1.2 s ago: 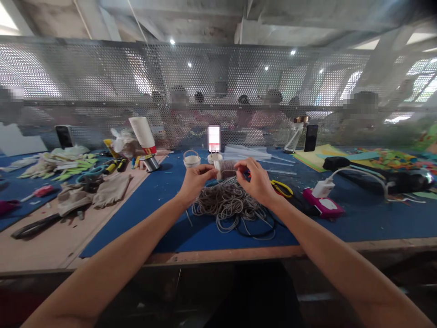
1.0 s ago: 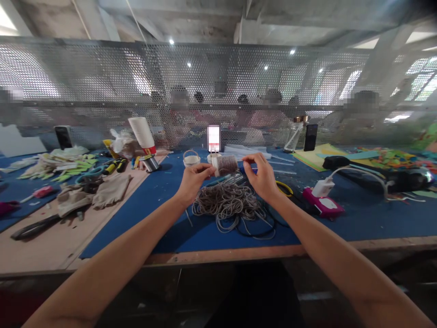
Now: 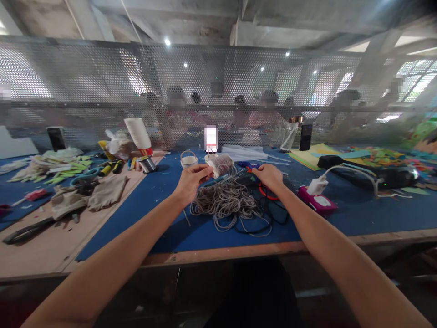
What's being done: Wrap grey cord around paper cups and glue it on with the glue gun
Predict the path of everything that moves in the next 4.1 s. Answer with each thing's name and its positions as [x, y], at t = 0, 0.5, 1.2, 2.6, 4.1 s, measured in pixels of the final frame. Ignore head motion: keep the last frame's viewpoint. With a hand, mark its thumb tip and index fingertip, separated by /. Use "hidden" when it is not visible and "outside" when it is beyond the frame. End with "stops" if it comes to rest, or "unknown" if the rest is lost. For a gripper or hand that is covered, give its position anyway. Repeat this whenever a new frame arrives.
blue hot glue gun: [249, 166] [255, 146] [245, 155] [236, 169] [240, 164]
right hand: [253, 169]/[257, 176] [254, 152]/[256, 156] [240, 162]/[240, 162] [228, 175]/[231, 174] [232, 170]/[233, 171]

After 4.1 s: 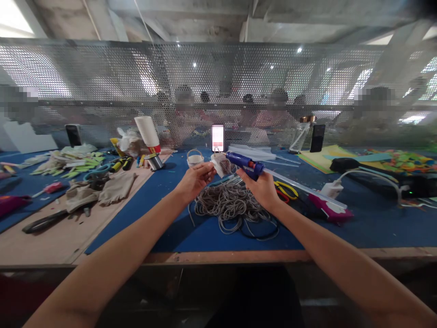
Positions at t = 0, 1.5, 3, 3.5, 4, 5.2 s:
blue hot glue gun: [247, 165] [248, 163] [239, 171] stops
right hand: [238, 170]/[240, 171] [241, 170]/[243, 165] [232, 178]/[237, 179] stops

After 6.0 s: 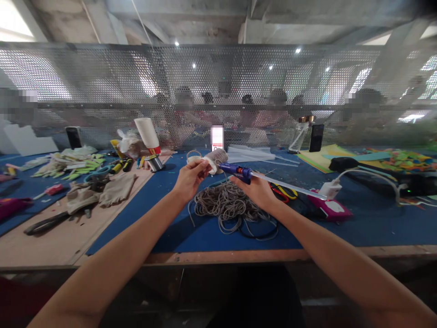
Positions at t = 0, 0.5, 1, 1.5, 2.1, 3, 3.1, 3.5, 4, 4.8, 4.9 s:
paper cup wrapped in grey cord: [216, 160] [216, 163] [218, 163] [219, 163] [221, 164] [223, 165] [222, 165] [226, 167] [229, 168] [224, 164] [224, 164]
blue hot glue gun: [238, 172] [244, 163] [263, 159] [261, 167] [263, 167] [260, 171] [259, 171] [269, 175] stops
left hand: [210, 161]/[206, 163] [212, 163]/[209, 165] [212, 164]/[208, 165] [213, 164]/[209, 165] [215, 165]/[211, 167] [216, 166]/[212, 168] [217, 167]/[212, 168] [219, 168]/[216, 170] stops
right hand: [232, 178]/[236, 178] [236, 170]/[242, 177] [255, 166]/[257, 166] [257, 172]/[259, 172] [264, 169]/[268, 177] [265, 171]/[271, 172] [263, 167]/[268, 168] [236, 174]/[238, 171] [238, 175]/[238, 177] [234, 179]/[233, 179] [232, 180]/[232, 181]

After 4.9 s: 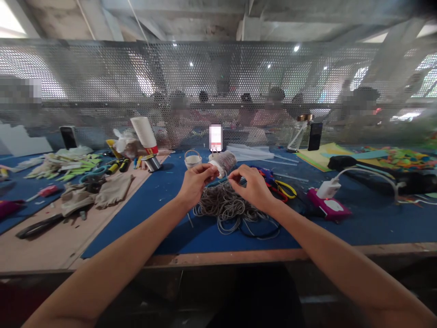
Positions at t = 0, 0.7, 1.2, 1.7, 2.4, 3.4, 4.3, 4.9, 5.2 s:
paper cup wrapped in grey cord: [223, 164] [228, 172] [228, 173] [229, 174] [232, 177] [233, 178] [235, 178] [233, 172] [233, 171]
left hand: [219, 167]/[215, 170] [227, 175]/[224, 177] [229, 177]/[227, 178] [231, 180]/[229, 182] [231, 183]/[230, 183] [232, 185]/[230, 185] [233, 184]/[231, 184] [221, 170]/[219, 172] [221, 169]/[220, 170]
right hand: [231, 180]/[231, 181] [231, 177]/[231, 178] [235, 173]/[233, 174] [234, 173]/[233, 174] [236, 171]/[235, 172] [236, 170]/[234, 172] [238, 167]/[236, 168] [239, 165]/[238, 160] [240, 163]/[242, 158]

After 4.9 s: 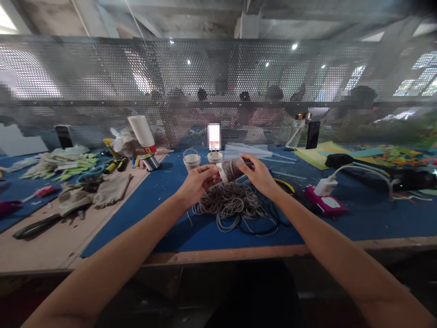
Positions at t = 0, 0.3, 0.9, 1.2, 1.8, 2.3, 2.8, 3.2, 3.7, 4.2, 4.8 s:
paper cup wrapped in grey cord: [231, 170] [231, 169] [232, 168] [232, 167] [232, 167] [231, 166] [230, 166] [230, 166] [232, 169] [227, 166] [223, 163]
right hand: [237, 163]/[237, 158] [239, 161]/[241, 157] [239, 161]/[245, 158] [240, 160]/[245, 158] [241, 160]/[244, 158] [241, 162]/[244, 157] [240, 167]/[241, 157] [241, 168]/[241, 156] [236, 168]/[235, 163] [236, 172]/[234, 173] [238, 170]/[236, 173]

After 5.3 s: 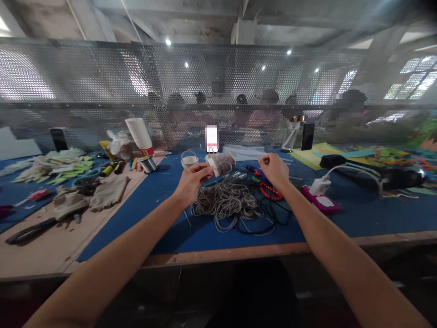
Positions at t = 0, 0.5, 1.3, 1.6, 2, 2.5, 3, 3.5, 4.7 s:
paper cup wrapped in grey cord: [221, 164] [220, 164] [218, 163] [213, 162] stops
blue hot glue gun: [255, 170] [255, 170] [246, 149] [240, 157] [236, 165] [235, 166] stops
right hand: [261, 161]/[261, 163] [258, 171]/[267, 176] [243, 160]/[247, 161] [236, 167]/[237, 167] [232, 171]/[235, 173] [229, 173]/[234, 175] stops

